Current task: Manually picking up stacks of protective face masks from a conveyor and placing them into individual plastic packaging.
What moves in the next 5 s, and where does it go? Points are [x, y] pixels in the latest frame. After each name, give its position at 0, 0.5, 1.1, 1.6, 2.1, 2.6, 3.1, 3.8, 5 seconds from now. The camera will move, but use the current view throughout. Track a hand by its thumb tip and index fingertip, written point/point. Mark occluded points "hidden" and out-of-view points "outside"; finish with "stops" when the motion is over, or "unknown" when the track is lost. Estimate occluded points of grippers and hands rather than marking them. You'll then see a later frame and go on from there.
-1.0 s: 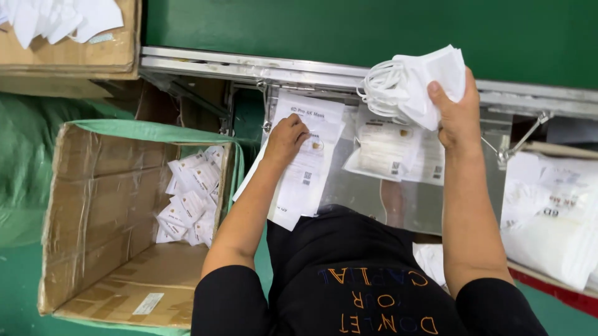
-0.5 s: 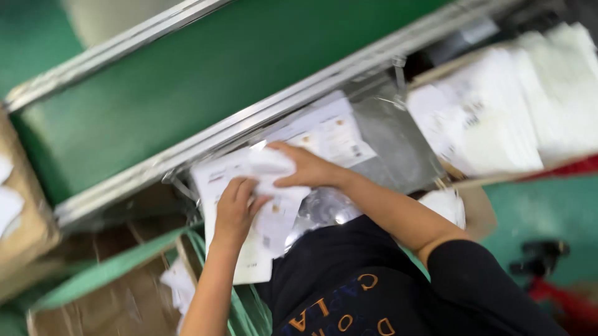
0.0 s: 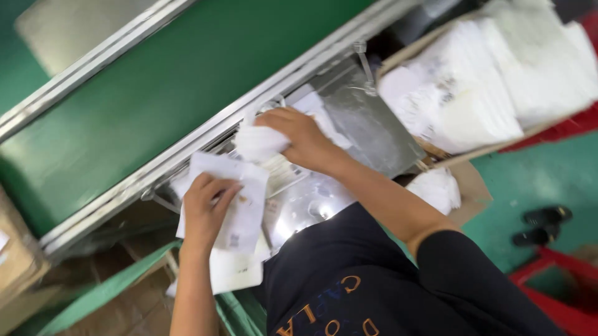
stack of white face masks: [260, 141] [274, 124] [247, 123] [252, 161] [270, 168] [277, 175] hidden hidden hidden
printed plastic mask bag: [230, 203] [274, 184] [253, 175] [255, 187] [291, 184] [288, 194] [288, 180] [263, 171] [269, 137]
left hand: [240, 190]/[236, 183] [278, 187]/[278, 179] [276, 179]/[272, 173] [249, 187]/[229, 166] [274, 177]/[261, 156] [280, 180]/[272, 169] [268, 155]/[264, 154] [242, 148]/[240, 146] [239, 138]/[219, 137]
right hand: [272, 148]/[255, 123] [279, 146]/[264, 122] [267, 156]/[247, 120] [278, 182]/[259, 159] [298, 180]/[283, 168] [293, 181]/[279, 171] [294, 157]/[289, 159] [282, 172]/[287, 168] [388, 105]/[391, 101]

